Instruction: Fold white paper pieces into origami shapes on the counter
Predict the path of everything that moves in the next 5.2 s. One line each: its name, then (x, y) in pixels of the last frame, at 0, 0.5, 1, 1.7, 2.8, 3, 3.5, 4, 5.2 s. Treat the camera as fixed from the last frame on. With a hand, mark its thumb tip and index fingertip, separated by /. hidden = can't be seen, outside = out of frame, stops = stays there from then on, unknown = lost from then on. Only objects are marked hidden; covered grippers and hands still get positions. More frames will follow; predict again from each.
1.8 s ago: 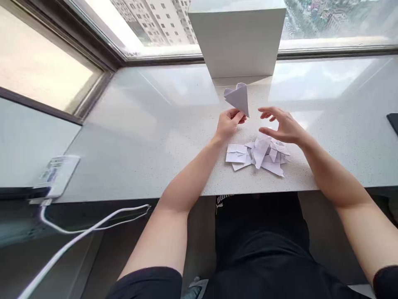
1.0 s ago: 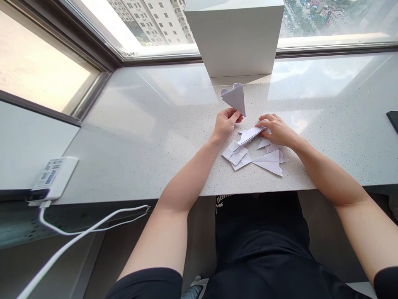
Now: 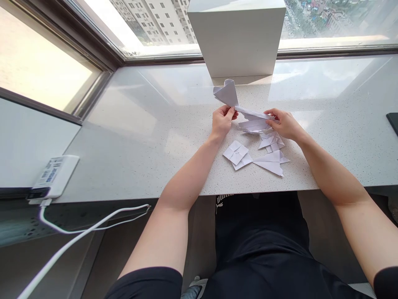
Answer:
white paper heart: (227, 92) (225, 92) (224, 92) (224, 92) (232, 95) (235, 95) (242, 97) (245, 100) (258, 110)
white paper heart: (271, 163) (271, 163) (271, 163) (275, 156) (273, 139) (271, 127) (257, 114) (254, 103) (259, 111)
folded white paper square: (236, 152) (236, 152) (236, 152) (239, 125) (244, 128) stops
folded white paper square: (243, 162) (243, 162) (243, 162) (243, 138) (248, 137) stops
left hand: (239, 105)/(236, 110) (237, 103)/(234, 109) (236, 102)/(233, 108) (236, 101)/(233, 109) (238, 109)/(240, 111) (242, 109)/(242, 113) (251, 111)/(248, 118) (259, 114)/(255, 119) (261, 126)/(260, 127)
right hand: (265, 122)/(261, 116) (265, 123)/(261, 121) (257, 157)/(253, 143) (242, 143)/(233, 137) (266, 137)/(260, 130) (265, 122)/(269, 119) (265, 113)/(271, 110) (257, 112)/(266, 117) (254, 122)/(262, 122)

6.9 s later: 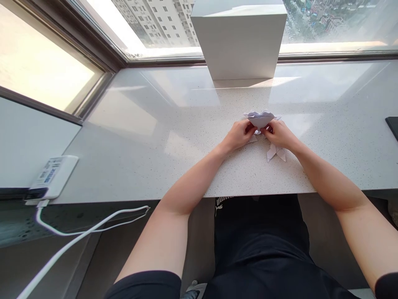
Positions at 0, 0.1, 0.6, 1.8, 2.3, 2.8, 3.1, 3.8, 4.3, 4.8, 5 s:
white paper heart: (260, 120) (260, 119) (261, 110) (268, 89) stops
white paper heart: (261, 120) (260, 119) (262, 111) (268, 89) stops
left hand: (255, 128)/(257, 129) (255, 128)/(257, 128) (259, 125)/(258, 125) (251, 117)/(249, 121) (252, 117)/(250, 120) (249, 117)/(249, 120) (248, 116)/(248, 119) (247, 122)/(250, 112) (249, 118)/(250, 115) (254, 120)/(248, 118) (254, 120)/(248, 119)
right hand: (260, 130)/(260, 131) (261, 129)/(260, 130) (259, 120)/(264, 122) (267, 93)/(272, 91) (268, 94)/(273, 91) unknown

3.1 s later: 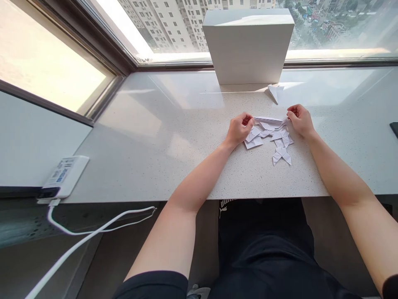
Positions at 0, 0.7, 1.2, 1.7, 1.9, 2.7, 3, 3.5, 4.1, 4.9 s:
white paper boat: (269, 120) (264, 119) (265, 117) (263, 122) (262, 121) (253, 110) (251, 109) (251, 110) (251, 110) (257, 117)
white paper boat: hidden hidden hidden hidden hidden (272, 121) (274, 119) (278, 113) (283, 92) (260, 117)
left hand: (253, 119)/(253, 122) (253, 124)/(255, 115) (255, 121)/(256, 118) (260, 123)/(254, 121) (260, 122)/(253, 121) (248, 111)/(245, 113) (246, 110)/(243, 111) (248, 109)/(244, 112) (247, 108)/(244, 112) (253, 117)/(254, 114)
right hand: (286, 113)/(287, 110) (277, 122)/(273, 122) (277, 115)/(276, 116) (270, 122)/(272, 121) (269, 121)/(270, 120) (279, 125)/(275, 121) (281, 119)/(279, 120) (281, 116)/(282, 113) (284, 119)/(280, 100) (267, 118)/(262, 115)

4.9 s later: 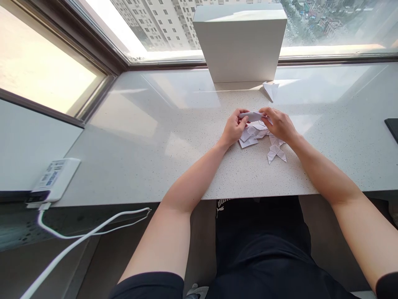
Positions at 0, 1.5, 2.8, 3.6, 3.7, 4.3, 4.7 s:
white paper boat: (255, 116) (249, 109) stops
left hand: (248, 117)/(249, 113) (239, 106)/(240, 106) (238, 108)/(238, 107) (235, 110)/(237, 110) stops
right hand: (262, 118)/(257, 115) (256, 105)/(256, 106) (261, 106)/(261, 107) (260, 107)/(261, 107) (261, 107)/(261, 108) (267, 115)/(269, 109) (272, 128)/(274, 121)

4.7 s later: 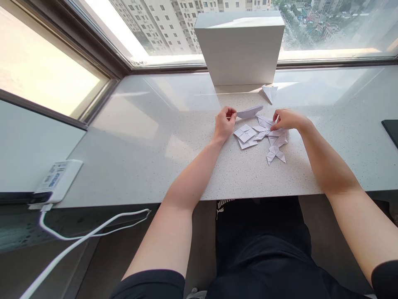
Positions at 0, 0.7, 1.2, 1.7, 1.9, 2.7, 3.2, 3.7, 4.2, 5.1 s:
white paper boat: (266, 122) (258, 110) (255, 117) stops
left hand: (237, 111)/(235, 114) (235, 109)/(232, 112) (236, 110)/(233, 113) (243, 115)/(240, 116) (243, 117)/(242, 118) (240, 117)/(243, 117) stops
right hand: (271, 129)/(273, 122) (264, 114)/(263, 117) (261, 118)/(260, 119) (257, 117)/(258, 118) (258, 117)/(258, 118) (260, 119)/(260, 114) (263, 116)/(262, 113) stops

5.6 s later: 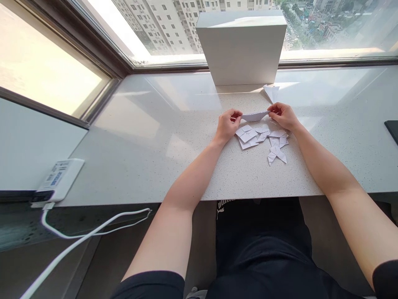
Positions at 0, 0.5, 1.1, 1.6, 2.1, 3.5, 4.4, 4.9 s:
white paper boat: (255, 116) (255, 117) (255, 117) (288, 98) (297, 94) stops
white paper boat: (255, 116) (255, 117) (255, 117) (288, 98) (297, 94) stops
left hand: (240, 117)/(242, 116) (241, 116)/(241, 115) (241, 117)/(241, 116) (245, 117)/(242, 115) (246, 117)/(242, 116) (245, 116)/(241, 116) (248, 146)/(247, 128) (240, 134)/(244, 130)
right hand: (265, 115)/(267, 112) (267, 116)/(268, 113) (265, 115)/(270, 111) (299, 99)/(306, 93) (310, 93)/(312, 89) unknown

